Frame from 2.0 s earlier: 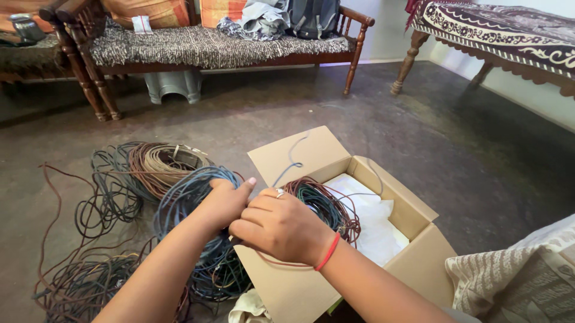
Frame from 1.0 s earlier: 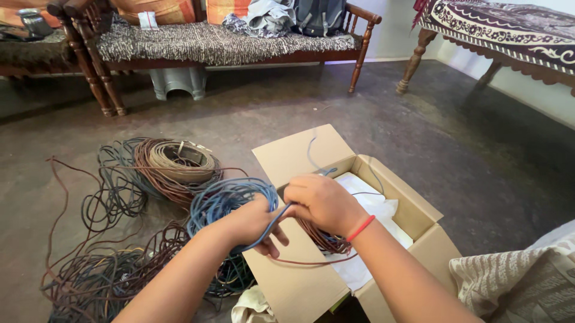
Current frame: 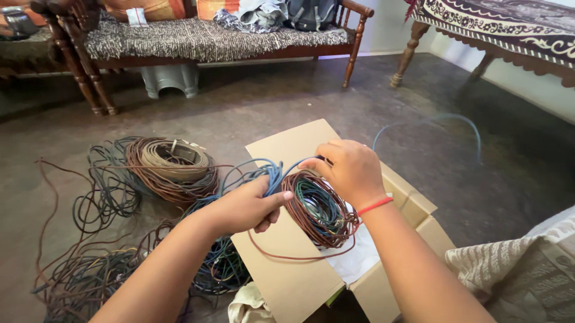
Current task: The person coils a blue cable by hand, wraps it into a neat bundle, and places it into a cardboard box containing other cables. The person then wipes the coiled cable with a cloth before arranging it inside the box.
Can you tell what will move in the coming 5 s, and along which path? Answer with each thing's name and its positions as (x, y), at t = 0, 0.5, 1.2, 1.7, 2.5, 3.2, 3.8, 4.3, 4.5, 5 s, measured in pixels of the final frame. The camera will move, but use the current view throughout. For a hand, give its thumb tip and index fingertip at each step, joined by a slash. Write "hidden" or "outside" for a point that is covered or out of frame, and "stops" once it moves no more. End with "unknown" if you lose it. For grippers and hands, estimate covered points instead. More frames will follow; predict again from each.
blue cable coil: (256, 184) (269, 191) (281, 177) (259, 148) (145, 150) (122, 139) (266, 202) (248, 175) (238, 164) (239, 179)
left hand: (290, 195)/(278, 201) (289, 169)/(288, 188) (283, 145)/(300, 164) (215, 99)/(255, 101) (73, 105)/(113, 126) (178, 122)/(138, 104) (267, 166)/(284, 203) (259, 163)/(263, 164) (237, 136)/(246, 131) (256, 169)/(236, 184)
right hand: (301, 163)/(321, 164) (302, 158)/(298, 172) (324, 144)/(305, 154) (290, 165)/(286, 172) (249, 234)/(233, 214) (267, 182)/(264, 176) (289, 171)/(295, 161) (307, 157)/(303, 169) (301, 162)/(296, 175) (320, 143)/(310, 158)

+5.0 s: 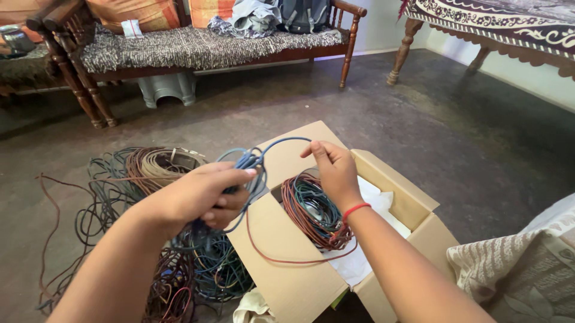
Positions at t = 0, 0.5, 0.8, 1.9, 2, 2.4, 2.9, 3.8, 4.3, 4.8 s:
blue cable coil: (235, 184) (260, 185) (273, 181) (118, 174) (119, 175) (199, 198) (214, 202) (230, 177) (296, 206) (293, 202)
left hand: (251, 174)/(231, 189) (282, 192)/(258, 205) (262, 142)/(282, 154) (114, 116)/(139, 144) (139, 124)/(149, 150) (255, 184)/(234, 186) (270, 188)/(257, 203) (259, 179)/(251, 191) (297, 180)/(323, 185) (297, 170)/(297, 190)
right hand: (316, 144)/(306, 159) (320, 140)/(317, 160) (304, 156)/(293, 171) (247, 241)/(247, 234) (243, 246)/(238, 233) (250, 245)/(269, 223) (276, 208)/(291, 200) (303, 158)/(302, 174) (312, 171)/(304, 171) (316, 171)/(303, 173)

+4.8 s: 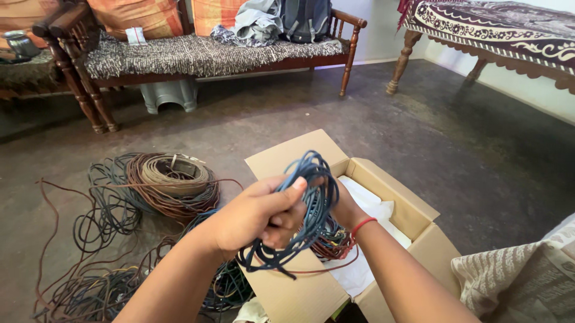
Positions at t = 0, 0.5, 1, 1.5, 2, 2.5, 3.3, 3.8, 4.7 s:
blue cable coil: (296, 211) (217, 151) (270, 166) (256, 180) (268, 193) (266, 161) (146, 132) (134, 122) (220, 203)
left hand: (303, 180)/(302, 200) (202, 108)/(222, 112) (264, 144)/(279, 154) (261, 160)/(254, 179) (279, 178)/(272, 196) (226, 96)/(283, 114) (105, 86)/(133, 115) (98, 90)/(119, 117) (273, 199)/(251, 192)
right hand: (319, 180)/(306, 181) (286, 222)/(288, 219) (290, 177)/(319, 119) (287, 169)/(277, 161) (309, 152)/(300, 161) (283, 174)/(277, 179) (233, 250)/(227, 238) (247, 227)/(243, 226) (276, 249)/(290, 234)

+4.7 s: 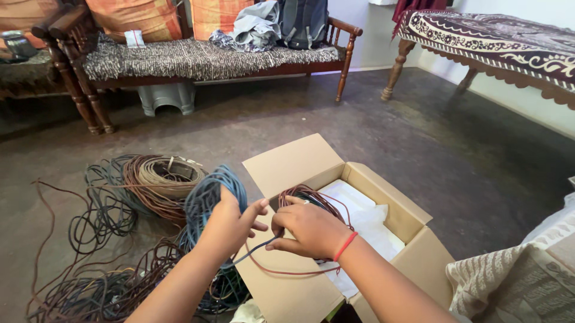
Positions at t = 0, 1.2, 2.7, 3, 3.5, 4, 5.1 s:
blue cable coil: (211, 206) (223, 221) (259, 142) (174, 142) (153, 145) (108, 128) (232, 193)
left hand: (264, 202)/(243, 195) (247, 218)/(239, 220) (206, 92)/(255, 100) (103, 88)/(148, 92) (165, 109)/(165, 127) (145, 105)/(124, 106) (261, 170)/(258, 188)
right hand: (268, 251)/(282, 236) (296, 215)/(300, 215) (299, 190)/(297, 203) (264, 214)/(260, 211) (232, 233)/(229, 218) (246, 214)/(250, 218) (262, 232)/(285, 217)

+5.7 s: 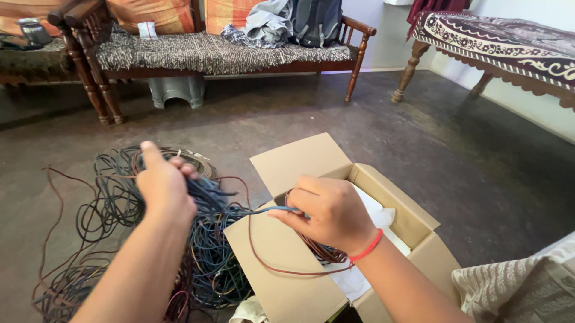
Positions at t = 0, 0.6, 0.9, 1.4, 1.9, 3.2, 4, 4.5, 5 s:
blue cable coil: (184, 187) (221, 194) (273, 227) (276, 226) (251, 212) (286, 170) (168, 168) (147, 164) (163, 160)
left hand: (143, 145)/(166, 155) (255, 165)/(251, 183) (266, 181)/(291, 205) (301, 179)/(298, 205) (287, 170)/(273, 208) (237, 93)/(265, 157) (78, 124)/(123, 130) (170, 124)/(170, 129) (233, 160)/(176, 134)
right hand: (272, 215)/(297, 211) (262, 234)/(279, 222) (275, 223)/(300, 206) (300, 198)/(298, 198) (341, 151)/(341, 155) (314, 194)/(308, 187) (244, 250)/(243, 247) (254, 231)/(257, 225) (282, 214)/(284, 210)

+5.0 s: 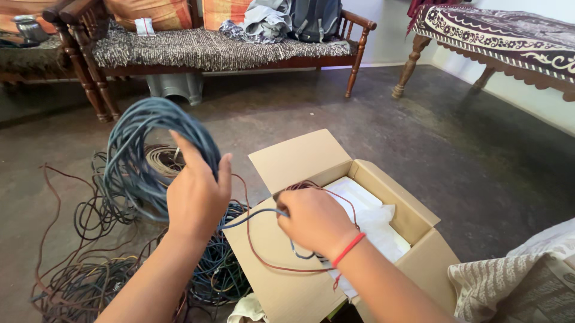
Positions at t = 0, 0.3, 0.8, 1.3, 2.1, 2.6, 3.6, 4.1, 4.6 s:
blue cable coil: (157, 160) (177, 178) (240, 212) (276, 207) (279, 197) (291, 183) (230, 138) (203, 107) (164, 139)
left hand: (229, 160)/(170, 134) (242, 180)/(196, 152) (300, 231)/(273, 206) (303, 215)/(292, 219) (294, 187)/(279, 210) (274, 123)/(260, 188) (174, 81)/(227, 93) (104, 39)/(190, 51) (186, 101)/(190, 109)
right hand: (279, 214)/(281, 210) (274, 203)/(275, 205) (294, 197)/(296, 192) (320, 187)/(315, 190) (333, 154)/(329, 171) (327, 148)/(311, 157) (274, 206)/(272, 200) (285, 202)/(281, 197) (270, 236)/(275, 230)

